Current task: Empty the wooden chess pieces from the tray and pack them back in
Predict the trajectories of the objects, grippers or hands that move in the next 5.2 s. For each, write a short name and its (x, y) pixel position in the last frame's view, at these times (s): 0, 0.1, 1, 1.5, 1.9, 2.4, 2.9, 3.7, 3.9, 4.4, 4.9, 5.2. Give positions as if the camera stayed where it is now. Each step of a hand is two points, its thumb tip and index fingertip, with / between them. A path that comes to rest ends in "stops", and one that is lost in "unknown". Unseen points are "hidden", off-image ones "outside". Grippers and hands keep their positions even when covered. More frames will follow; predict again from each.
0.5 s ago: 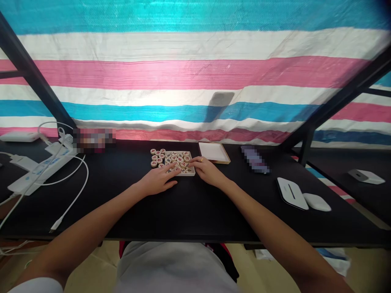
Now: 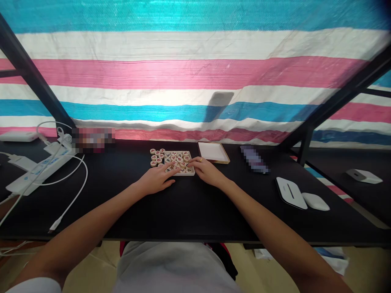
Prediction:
round wooden chess piece: hidden hidden (175, 166) (170, 165) (164, 164) (161, 166) (161, 166) (159, 171) (160, 168) (161, 164) hidden hidden
left hand: (174, 180)/(180, 170) (174, 181)/(180, 171) (175, 179)/(179, 171) (170, 175)/(176, 166) (164, 172)/(167, 163) (156, 172)/(158, 166) (156, 164)/(155, 158) (160, 174)/(159, 171) (161, 173)/(160, 167) (161, 173)/(160, 172) (162, 174)/(160, 175) (164, 173)/(164, 173)
right hand: (195, 167)/(186, 168) (195, 167)/(186, 168) (195, 167)/(186, 168) (195, 167)/(186, 168) (195, 167)/(186, 168) (195, 167)/(186, 168) (195, 167)/(186, 168) (195, 167)/(186, 168) (195, 167)/(185, 168) (199, 167)/(185, 166) (190, 167)/(183, 162) (185, 175)/(182, 166)

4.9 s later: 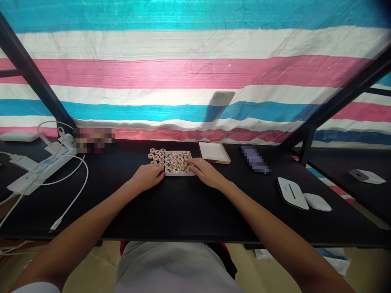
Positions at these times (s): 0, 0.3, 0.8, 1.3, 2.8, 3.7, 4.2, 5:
round wooden chess piece: hidden hidden (179, 164) (177, 168) (169, 169) (162, 172) (161, 167) (162, 164)
left hand: (163, 173)/(161, 175) (164, 173)/(164, 172) (168, 178)/(169, 176) (170, 178)/(170, 176) (172, 174)/(171, 170) (162, 175)/(160, 173) (161, 172)/(161, 171) (169, 178)/(170, 176)
right hand: (190, 167)/(183, 162) (186, 175)/(182, 165) (187, 175)/(180, 165) (187, 175)/(179, 169) (189, 175)/(180, 168) (188, 172)/(182, 165) (188, 169)/(183, 159) (188, 174)/(183, 163)

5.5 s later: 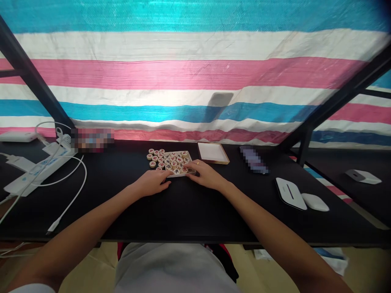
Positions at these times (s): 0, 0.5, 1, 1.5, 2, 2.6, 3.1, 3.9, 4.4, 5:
round wooden chess piece: (185, 168) (180, 170) (175, 170) (174, 171) (171, 170) (162, 179) (160, 171) (160, 169) hidden hidden
left hand: (169, 182)/(172, 176) (171, 182)/(174, 167) (174, 181)/(174, 169) (170, 176)/(172, 169) (170, 175)/(168, 170) (161, 183)/(158, 181) (162, 173)/(155, 176) (168, 208)/(173, 202) (171, 176)/(173, 174) (177, 178)/(178, 165)
right hand: (187, 175)/(182, 167) (187, 175)/(180, 170) (185, 181)/(178, 175) (184, 183)/(175, 176) (184, 185)/(178, 182) (188, 171)/(184, 169) (191, 167)/(186, 166) stops

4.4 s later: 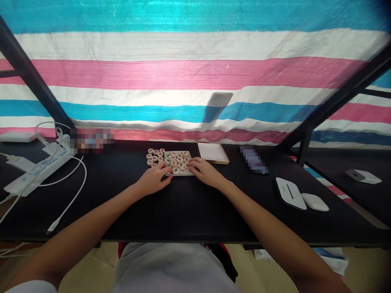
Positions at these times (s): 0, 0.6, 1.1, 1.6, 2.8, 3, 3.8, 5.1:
round wooden chess piece: hidden hidden hidden (172, 163) (175, 168) (175, 168) (167, 167) (158, 168)
left hand: (170, 176)/(173, 173) (176, 178)/(177, 165) (172, 176)/(175, 164) (173, 177)/(176, 167) (175, 183)/(179, 172) (177, 183)/(181, 172) (167, 176)/(172, 170) (161, 179)/(163, 178)

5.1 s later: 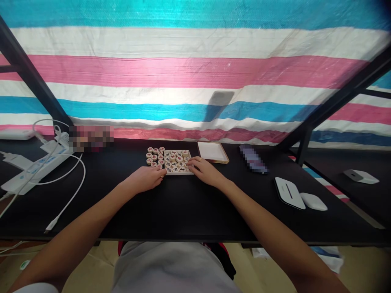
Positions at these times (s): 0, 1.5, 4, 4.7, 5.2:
round wooden chess piece: hidden hidden (171, 167) (169, 170) (156, 175)
left hand: (161, 178)/(162, 177) (162, 175)/(159, 177) (175, 174)/(173, 166) (172, 172)/(169, 168) (156, 178)/(151, 178)
right hand: (189, 167)/(185, 166) (181, 175)/(179, 162) (192, 175)/(178, 158) (186, 165)/(183, 161) (186, 164)/(182, 162)

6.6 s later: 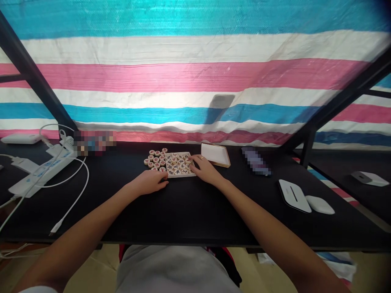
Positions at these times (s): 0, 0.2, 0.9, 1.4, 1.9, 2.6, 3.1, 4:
round wooden chess piece: hidden hidden (186, 168) (178, 177) (175, 181) (164, 181) (163, 172) (163, 170)
left hand: (167, 182)/(164, 182) (166, 181)/(166, 178) (169, 178)/(167, 179) (175, 186)/(175, 180) (176, 187)/(171, 184) (165, 186)/(158, 183) (164, 176)/(155, 180) (164, 175)/(159, 178)
right hand: (190, 165)/(187, 159) (191, 165)/(189, 161) (186, 174)/(185, 168) (180, 183)/(178, 178) (177, 186)/(176, 181) (183, 176)/(179, 174) (183, 176)/(182, 178) (183, 175)/(182, 177)

